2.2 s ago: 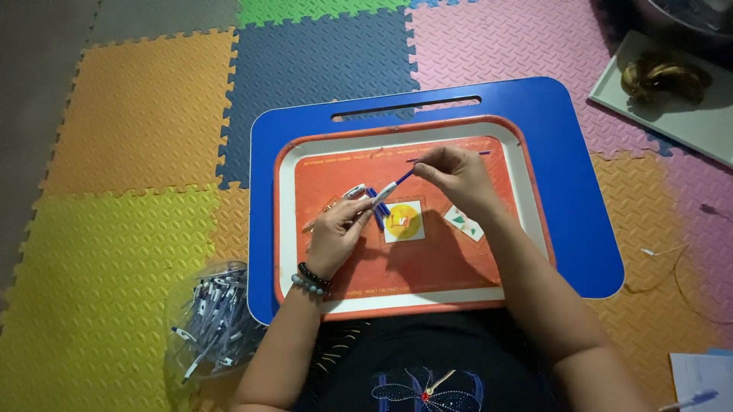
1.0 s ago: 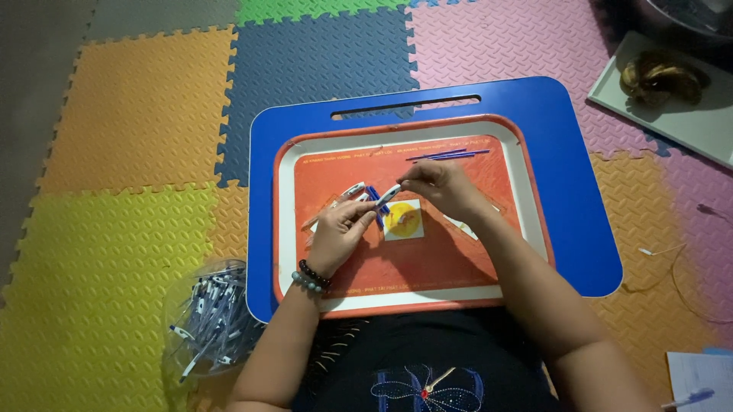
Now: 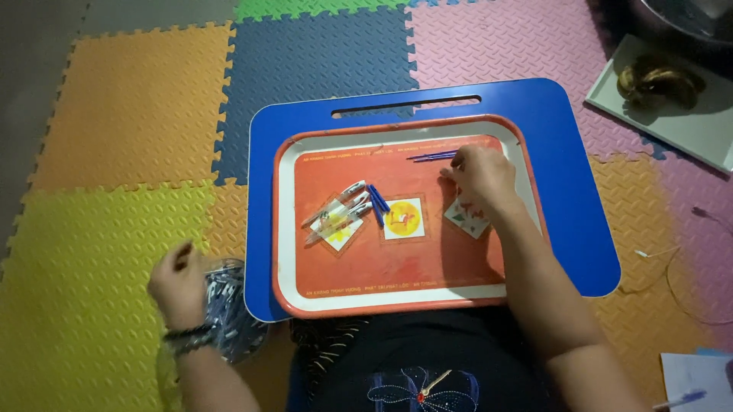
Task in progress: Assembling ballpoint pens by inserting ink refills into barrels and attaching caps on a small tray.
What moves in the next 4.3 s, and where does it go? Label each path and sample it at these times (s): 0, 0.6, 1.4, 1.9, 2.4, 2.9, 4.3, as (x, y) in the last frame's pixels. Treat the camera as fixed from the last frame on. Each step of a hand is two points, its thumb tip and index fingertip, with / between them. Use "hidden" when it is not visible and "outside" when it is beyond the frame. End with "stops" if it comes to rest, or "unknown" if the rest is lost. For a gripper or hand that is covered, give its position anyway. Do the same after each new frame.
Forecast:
clear pen barrel with white clip: (336, 203) (348, 188) (380, 194) (362, 190) (365, 193) (367, 194) (360, 191)
blue ink refill: (433, 159) (433, 159) (435, 161) (436, 161) (409, 168) (407, 167) hidden
left hand: (200, 256)/(192, 247) (337, 210)/(341, 195) (373, 212)/(375, 196) (356, 206)/(356, 191) (360, 207)/(359, 191) (360, 210)/(362, 196) (355, 204)/(358, 192)
right hand: (446, 170)/(451, 165) (426, 167)/(425, 161) (417, 156)/(415, 151) (444, 160)/(446, 154) (420, 161)/(419, 156) (429, 155)/(420, 156) (404, 177)/(405, 171)

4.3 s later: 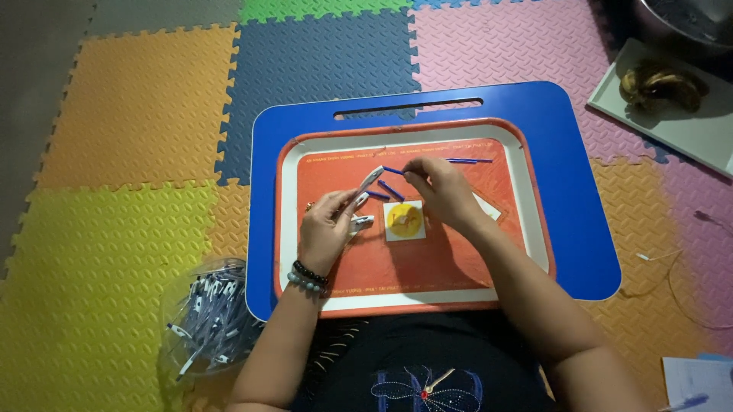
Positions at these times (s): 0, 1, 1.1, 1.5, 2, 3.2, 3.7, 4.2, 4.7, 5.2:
clear pen barrel with white clip: (361, 189) (371, 194) (371, 193) (376, 194) (378, 195) (382, 197) (305, 187) hidden hidden hidden
clear pen barrel with white clip: (356, 204) (356, 204) (356, 204) (356, 204) (356, 204) (356, 204) (356, 204) (356, 204) (342, 208) (386, 198)
left hand: (356, 202)/(359, 190) (359, 212)/(367, 199) (361, 209)/(369, 197) (363, 210)/(370, 200) (363, 216)/(370, 201) (368, 217)/(374, 205) (295, 201)/(302, 191) (191, 266)/(175, 254) (335, 217)/(339, 207) (374, 214)/(380, 205)
right hand: (405, 176)/(406, 170) (416, 166)/(416, 162) (415, 166)/(415, 164) (408, 175)/(406, 173) (405, 181)/(404, 182) (405, 173)/(413, 191) (415, 155)/(417, 158) (387, 146)/(383, 143) (406, 163)/(397, 149) (403, 173)/(406, 165)

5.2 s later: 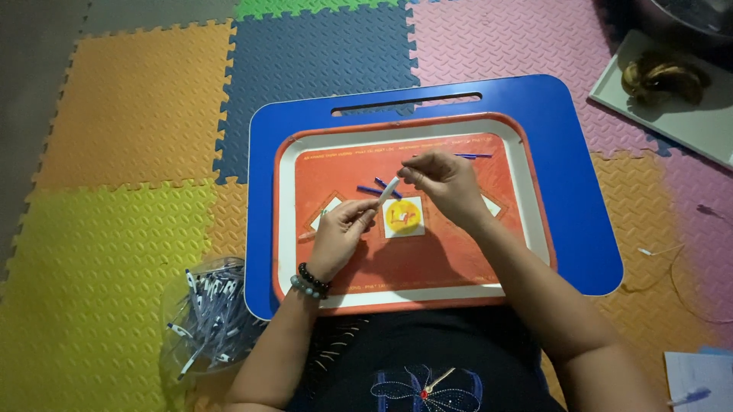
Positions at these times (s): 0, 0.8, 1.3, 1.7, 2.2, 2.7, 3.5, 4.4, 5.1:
clear pen barrel with white clip: (381, 198) (379, 198) (359, 192) (365, 193) (372, 198) (362, 193) (372, 210) (374, 216) (349, 214)
blue ink refill: (463, 157) (463, 157) (448, 159) (412, 168) (405, 177) (378, 160) (381, 166) (414, 177) (446, 160)
blue pen plunger cap: (387, 188) (387, 188) (387, 188) (387, 188) (387, 188) (387, 188) (400, 159) (425, 139) (459, 123)
left hand: (372, 212)/(378, 202) (367, 212)/(374, 202) (354, 203)/(359, 191) (359, 205)/(364, 192) (365, 214)/(373, 202) (357, 206)/(364, 192) (366, 212)/(375, 203) (368, 222)/(376, 210) (350, 213)/(349, 207)
right hand: (400, 171)/(404, 162) (404, 181)/(401, 173) (464, 155)/(465, 152) (421, 167)/(420, 163) (422, 163)/(417, 162) (395, 183)/(396, 176) (410, 165)/(408, 156) (435, 148)/(439, 142) (466, 131)/(468, 126)

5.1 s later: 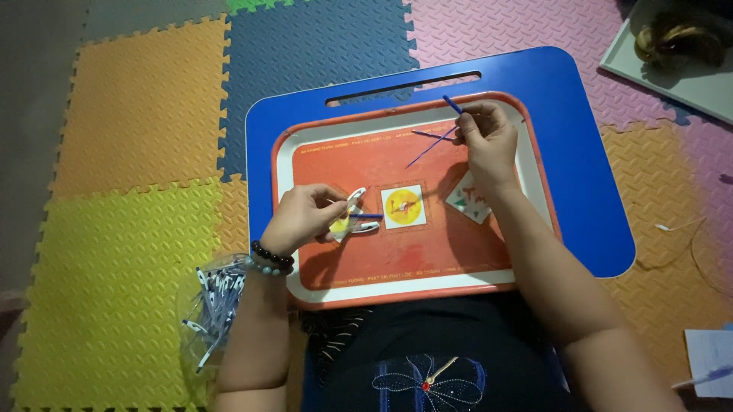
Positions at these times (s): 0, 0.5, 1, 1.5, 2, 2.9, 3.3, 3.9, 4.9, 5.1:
clear pen barrel with white clip: (345, 206) (378, 194) (378, 194) (378, 196) (369, 189) (368, 192) (368, 190) (370, 192) hidden hidden
blue ink refill: (432, 147) (427, 147) (424, 151) (409, 164) hidden hidden hidden hidden hidden hidden
blue pen plunger cap: (454, 105) (457, 101) (449, 105) (418, 133) (394, 153) (398, 164) (396, 171) hidden hidden hidden
left hand: (346, 205)/(345, 199) (370, 205)/(375, 193) (373, 204)/(379, 192) (372, 207)/(380, 193) (365, 201)/(372, 190) (360, 198)/(368, 188) (363, 199)/(366, 188) (364, 200)/(369, 191) (188, 292)/(176, 279) (232, 241)/(228, 232)
right hand: (462, 113)/(464, 108) (466, 110)/(468, 105) (458, 115)/(460, 110) (423, 140)/(426, 132) (411, 155)/(408, 146) (411, 157)/(411, 150) (407, 165)/(404, 165) (400, 172)/(400, 173) (372, 206)/(370, 200) (371, 200)/(361, 199)

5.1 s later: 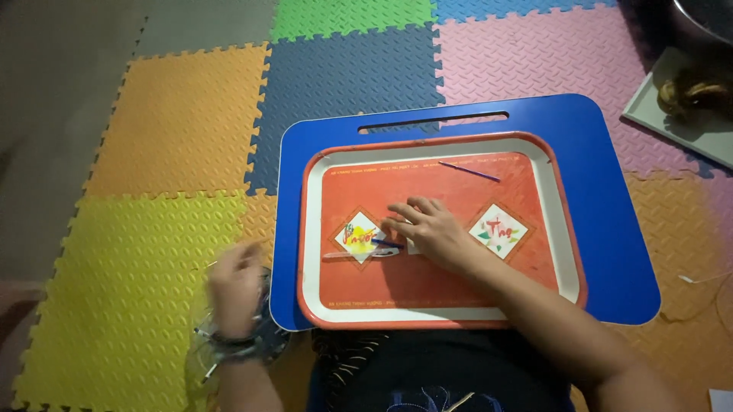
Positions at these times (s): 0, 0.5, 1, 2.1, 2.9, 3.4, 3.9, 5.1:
clear pen barrel with white clip: (361, 254) (387, 214) (410, 217) (392, 207) (395, 211) (396, 211) (396, 208) (384, 199)
blue ink refill: (470, 171) (470, 171) (470, 171) (466, 160) (475, 178) (498, 195) (472, 181) hidden
left hand: (260, 254)/(257, 244) (378, 224)/(384, 213) (401, 229)/(407, 219) (386, 221)/(392, 211) (388, 222)/(394, 214) (389, 222)/(395, 215) (388, 219)/(395, 210) (374, 213)/(386, 204)
right hand: (399, 226)/(389, 224) (438, 191)/(431, 180) (433, 191)/(433, 185) (475, 169)/(479, 164) (494, 152)/(489, 144) (514, 146)/(508, 136) (490, 140)/(480, 127) (425, 190)/(415, 174)

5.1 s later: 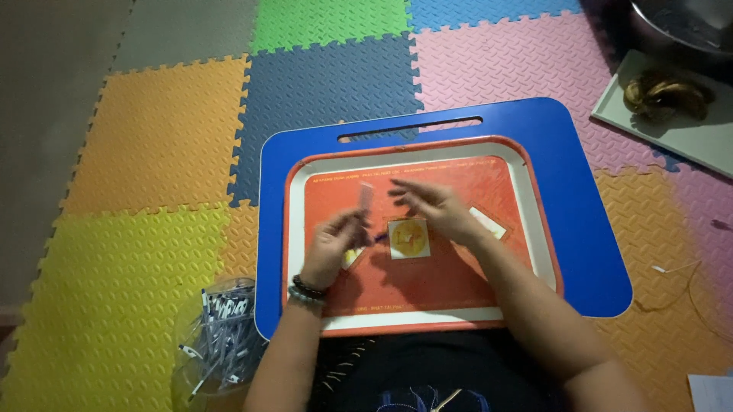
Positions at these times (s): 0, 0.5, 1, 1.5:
clear pen barrel with white clip: (364, 206) (367, 214) (371, 215) (378, 219)
blue pen plunger cap: (379, 238) (396, 190) (397, 194) (403, 198)
left hand: (355, 221)/(367, 211) (361, 225)/(367, 214) (363, 223)/(369, 214) (369, 230)/(376, 222)
right hand: (404, 196)/(393, 180) (407, 192)/(407, 187) (408, 192)/(406, 186) (412, 184)/(414, 182)

